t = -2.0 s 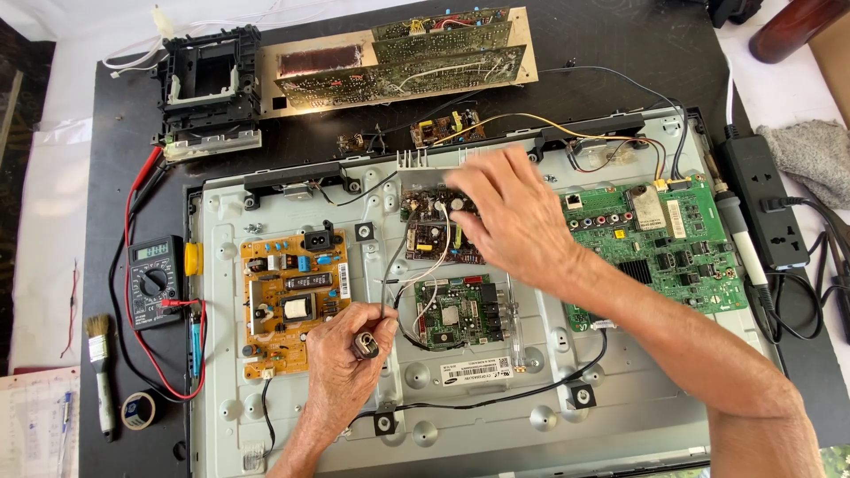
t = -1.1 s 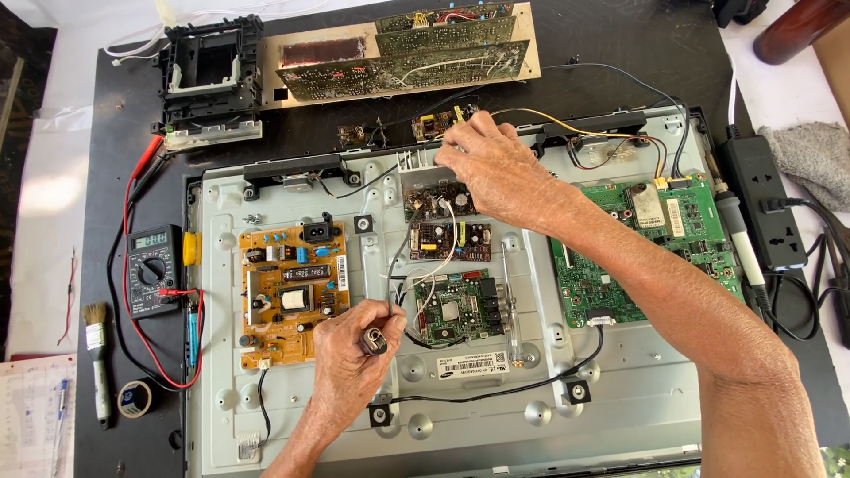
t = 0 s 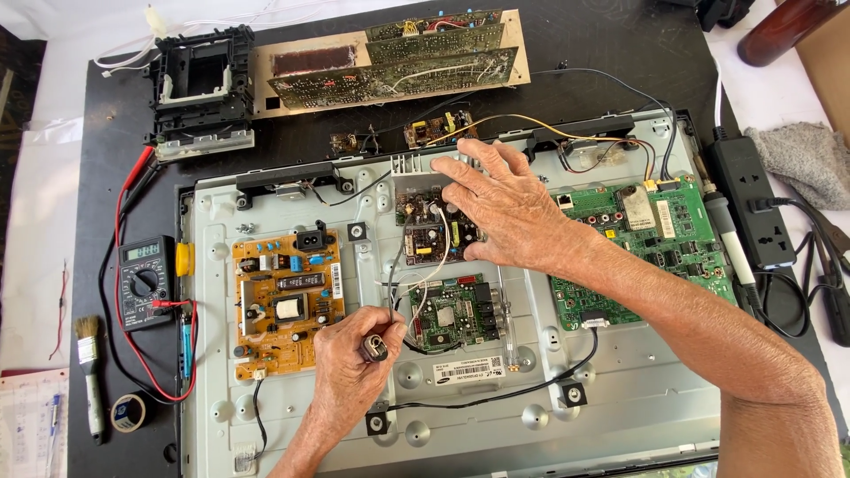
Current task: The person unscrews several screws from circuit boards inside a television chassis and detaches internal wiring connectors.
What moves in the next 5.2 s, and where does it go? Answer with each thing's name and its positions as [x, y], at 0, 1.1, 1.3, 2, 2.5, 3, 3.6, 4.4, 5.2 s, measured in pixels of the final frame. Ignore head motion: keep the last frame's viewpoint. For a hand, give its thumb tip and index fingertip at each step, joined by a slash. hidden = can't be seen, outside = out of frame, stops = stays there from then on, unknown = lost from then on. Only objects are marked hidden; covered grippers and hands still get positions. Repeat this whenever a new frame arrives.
translucent purple lighter: [373, 348] [374, 351] [373, 351] [377, 352] [376, 355] [371, 354] [371, 354] [341, 367] [230, 370]
left hand: [400, 326]/[400, 328] [402, 330]/[400, 329] [401, 329]/[400, 329] [404, 330]/[403, 329] [405, 338]/[392, 311] [399, 336]/[390, 309] [400, 335]/[390, 310] [373, 341]/[356, 311] [220, 379]/[219, 353]
right hand: [470, 260]/[453, 194] [449, 183]/[443, 170] [461, 215]/[463, 197] [467, 342]/[452, 307] [469, 296]/[460, 279] [416, 188]/[417, 157] [426, 183]/[413, 173] [426, 184]/[418, 137] [561, 247]/[558, 225]

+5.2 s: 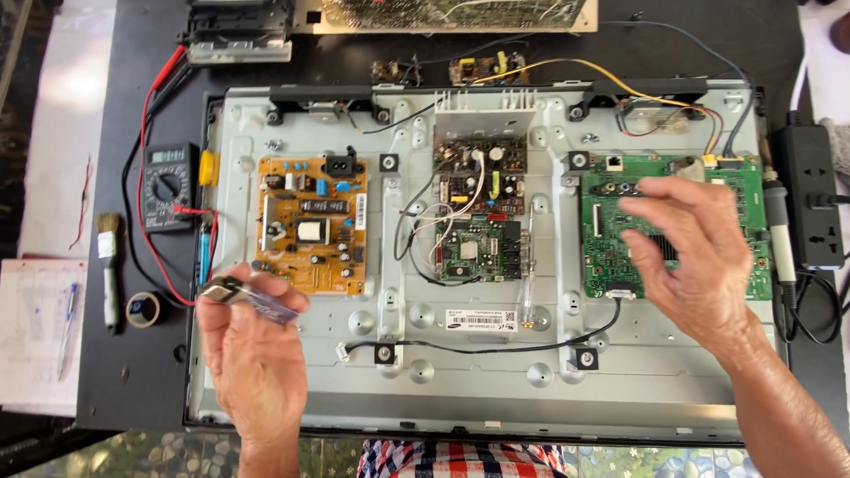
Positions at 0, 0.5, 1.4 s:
translucent purple lighter: [252, 299] [172, 356] [342, 268]
left hand: [242, 306]/[243, 280] [173, 354]/[162, 338] [356, 285]/[366, 240]
right hand: [624, 225]/[626, 201] [687, 206]/[683, 212] [710, 224]/[671, 219]

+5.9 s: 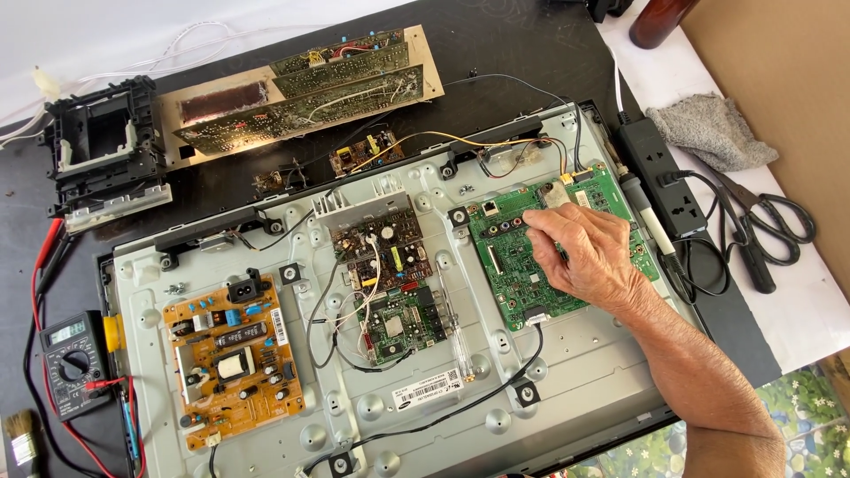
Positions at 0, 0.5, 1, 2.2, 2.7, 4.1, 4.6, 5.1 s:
translucent purple lighter: hidden [174, 434] [217, 457] [177, 434] [195, 416] [775, 215] [716, 135] [670, 133]
right hand: [533, 229]/[528, 217] [535, 226]/[523, 223] [523, 234]/[517, 225] [477, 394]/[430, 356] [466, 376]/[450, 347] [786, 196]/[793, 177] [739, 119]/[744, 130] [681, 110]/[673, 95]

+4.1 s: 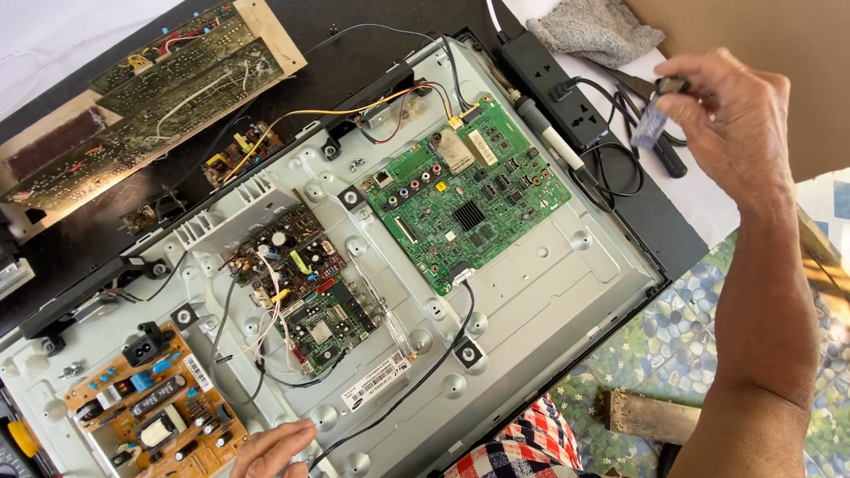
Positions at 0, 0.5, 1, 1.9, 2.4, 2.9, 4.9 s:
translucent purple lighter: [655, 116] [580, 45] [535, 55] [592, 189] [579, 172] [561, 166] [480, 262]
left hand: [307, 457]/[312, 424] [289, 461]/[290, 431] [285, 471]/[284, 438] [282, 469]/[281, 431] [277, 464]/[275, 431] [289, 454]/[294, 431] [332, 470]/[306, 421]
right hand: [660, 92]/[661, 71] [598, 20]/[604, 32] [538, 26]/[525, 12] [581, 170]/[567, 157] [591, 161]/[595, 148] [561, 159]/[565, 153] [494, 282]/[488, 268]

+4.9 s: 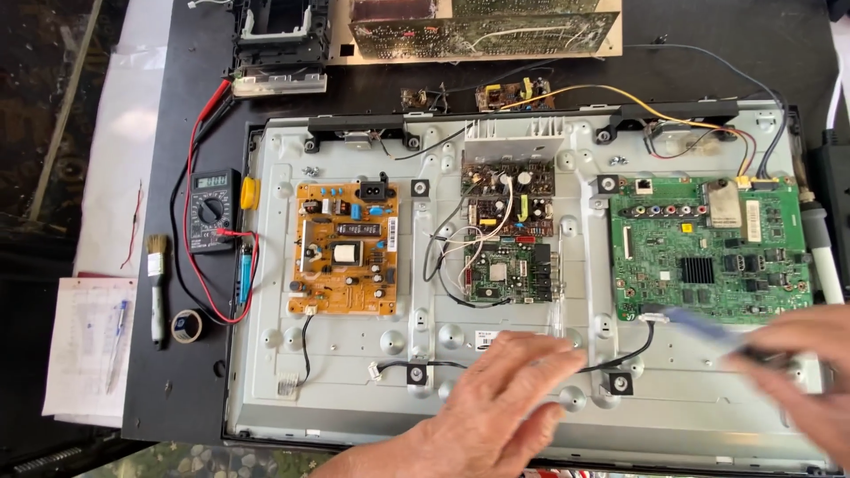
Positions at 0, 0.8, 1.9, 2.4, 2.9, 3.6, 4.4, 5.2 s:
translucent purple lighter: [724, 339] [225, 301] [173, 273] [177, 327] [212, 333] [218, 339] [215, 338] hidden
left hand: [558, 410]/[578, 357] [263, 301]/[261, 273] [202, 285]/[192, 267] [202, 340]/[207, 315] [210, 349]/[220, 318] [221, 352]/[223, 320] [217, 350]/[220, 321] [281, 300]/[274, 277]
right hand: [726, 366]/[728, 349] [634, 338]/[633, 309] [744, 297]/[762, 323] [741, 289]/[739, 269] [736, 299]/[735, 277] [730, 302]/[731, 278] [720, 298]/[719, 278] [732, 297]/[736, 295]

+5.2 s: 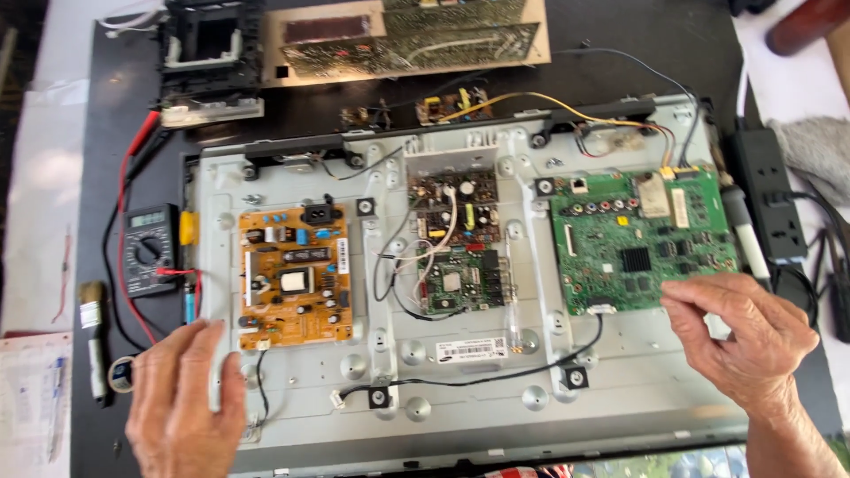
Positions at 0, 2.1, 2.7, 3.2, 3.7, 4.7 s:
right hand: [671, 289]/[675, 287] [792, 339]/[801, 335] [789, 295]/[813, 289] [783, 295]/[792, 290] [789, 313]/[791, 277] [790, 320]/[799, 285]

